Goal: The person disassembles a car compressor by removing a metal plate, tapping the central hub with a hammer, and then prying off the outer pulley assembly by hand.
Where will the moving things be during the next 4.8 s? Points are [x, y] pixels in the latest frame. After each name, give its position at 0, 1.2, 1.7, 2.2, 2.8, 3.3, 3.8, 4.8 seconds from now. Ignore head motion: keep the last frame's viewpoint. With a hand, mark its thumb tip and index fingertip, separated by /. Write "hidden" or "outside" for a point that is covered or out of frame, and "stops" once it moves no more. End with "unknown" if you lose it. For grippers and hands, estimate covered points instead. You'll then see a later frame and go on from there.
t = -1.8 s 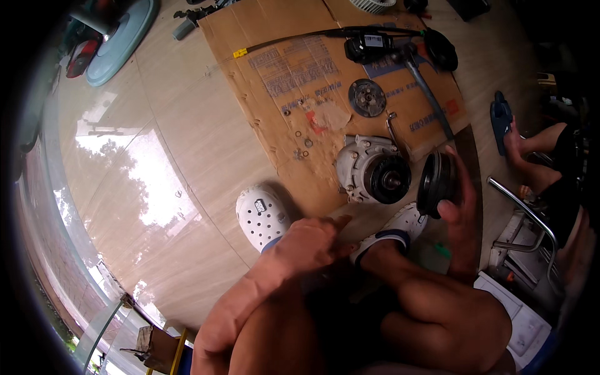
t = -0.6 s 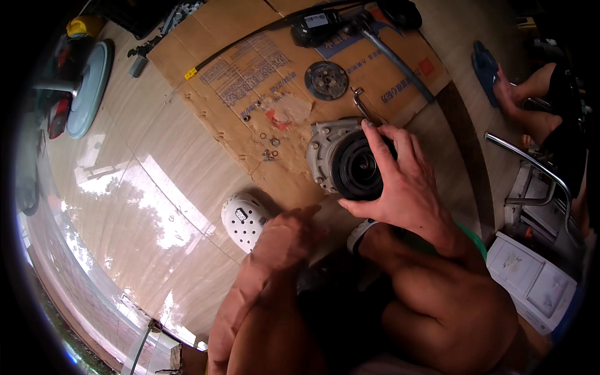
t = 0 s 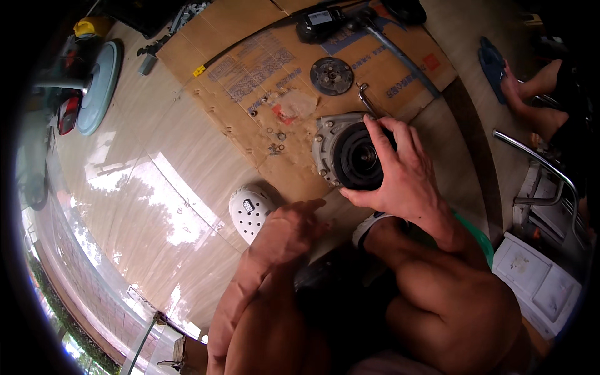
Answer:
right hand: [355, 182]/[369, 117] [354, 183]/[369, 119] [355, 189]/[367, 118] [339, 182]/[331, 128] [340, 173]/[332, 140] stops

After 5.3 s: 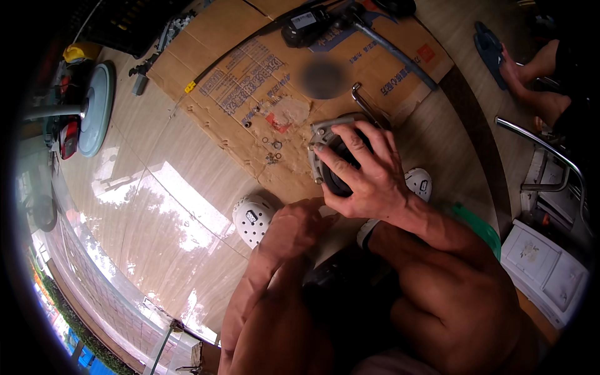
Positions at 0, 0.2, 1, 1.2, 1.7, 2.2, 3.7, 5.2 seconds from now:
left hand: [331, 220]/[326, 205] [331, 221]/[326, 208] [333, 220]/[326, 206] [333, 220]/[322, 211] [333, 221]/[318, 214] [309, 185]/[301, 174] [338, 94]/[323, 80] [313, 100]/[346, 115]
right hand: [335, 180]/[323, 149] [335, 180]/[321, 150] [335, 179]/[322, 150] [335, 180]/[322, 151] [333, 181]/[321, 152] [330, 182]/[319, 151] [493, 110]/[447, 134] [418, 145]/[389, 161]

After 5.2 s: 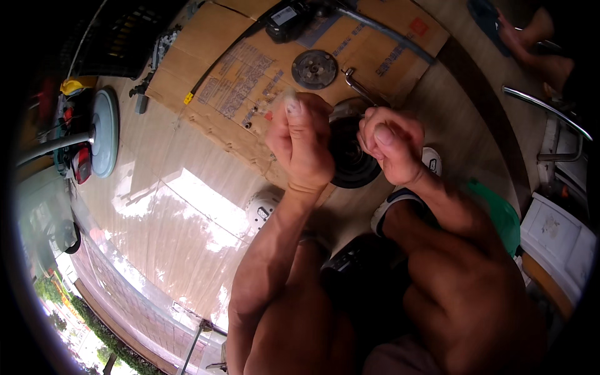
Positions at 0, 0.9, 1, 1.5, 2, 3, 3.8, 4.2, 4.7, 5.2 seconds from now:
left hand: [284, 99]/[327, 107] [294, 102]/[329, 115] [304, 99]/[338, 112] [306, 110]/[341, 126] [284, 102]/[334, 115] [272, 118]/[331, 129] [295, 121]/[339, 122] [311, 122]/[338, 134] [280, 135]/[328, 137] [367, 161]/[345, 139]
right hand: [401, 128]/[379, 147] [488, 137]/[414, 158] [374, 125]/[368, 143] [381, 110]/[366, 142] [390, 134]/[376, 147] [379, 132]/[370, 153] [382, 114]/[374, 141] [408, 105]/[382, 141] [377, 131]/[368, 151] [378, 54]/[384, 45]

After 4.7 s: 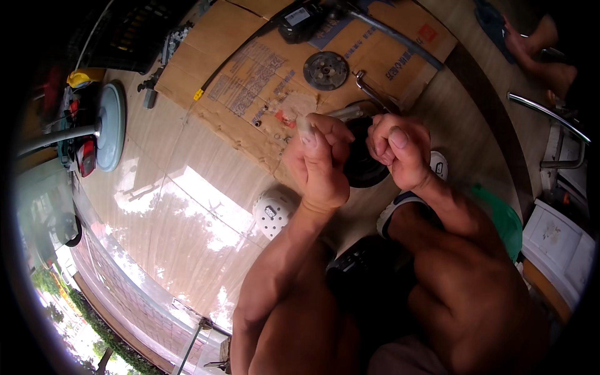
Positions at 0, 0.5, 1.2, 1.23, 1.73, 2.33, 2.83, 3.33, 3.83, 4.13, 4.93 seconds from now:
ball-peen hammer: [386, 29] [385, 23] [382, 38] [383, 41] [493, 110] [425, 159] [400, 161] [402, 160] [403, 211] [407, 209] [401, 198]
left hand: [302, 129]/[347, 135] [383, 161]/[363, 138] [372, 196]/[335, 125] [371, 196]/[334, 124] [373, 189]/[335, 120] [376, 184]/[340, 120] [377, 184]/[342, 122] [377, 186]/[342, 121] [369, 179]/[340, 117] stops
right hand: [395, 131]/[385, 151] [394, 57]/[400, 49] [379, 43]/[383, 39] [381, 47]/[385, 44] [490, 115]/[476, 117] [430, 167]/[428, 143] [412, 168]/[424, 159] [413, 168]/[425, 160] [417, 232]/[430, 207] [416, 227]/[432, 207] [415, 216]/[422, 194]

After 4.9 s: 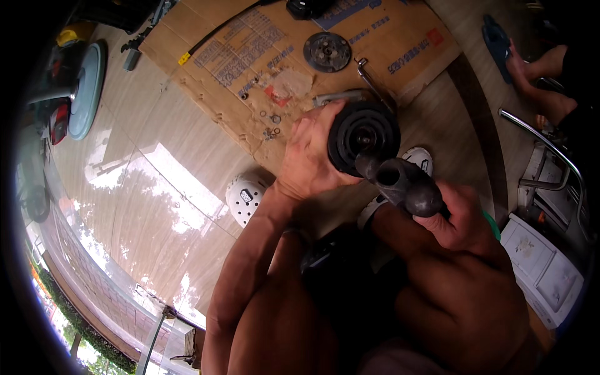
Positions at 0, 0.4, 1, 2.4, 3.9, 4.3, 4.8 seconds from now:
ball-peen hammer: [417, 192] [429, 152] [439, 157] [423, 182] [417, 185] [429, 193] [419, 195]
right hand: [412, 215]/[419, 191] [428, 167]/[424, 146] [431, 172]/[426, 159] [425, 200]/[436, 189] [421, 205]/[423, 190] [429, 212]/[432, 196] [422, 214]/[428, 198]

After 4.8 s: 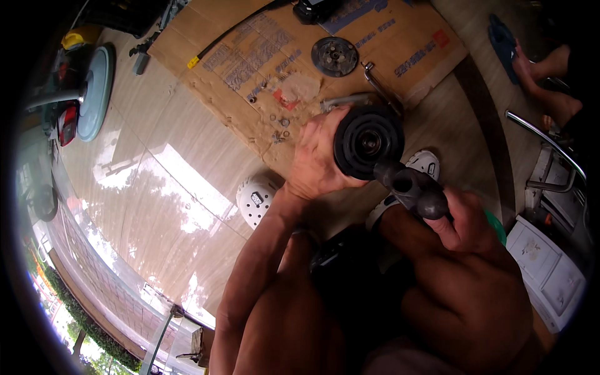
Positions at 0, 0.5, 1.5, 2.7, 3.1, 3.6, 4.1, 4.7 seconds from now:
ball-peen hammer: [427, 199] [447, 135] [433, 154] [414, 141] [423, 146] [417, 148] [424, 147] [414, 152]
right hand: [429, 218]/[436, 202] [447, 149]/[432, 147] [419, 165]/[431, 160] [409, 155]/[422, 154] [419, 158]/[429, 160] stops

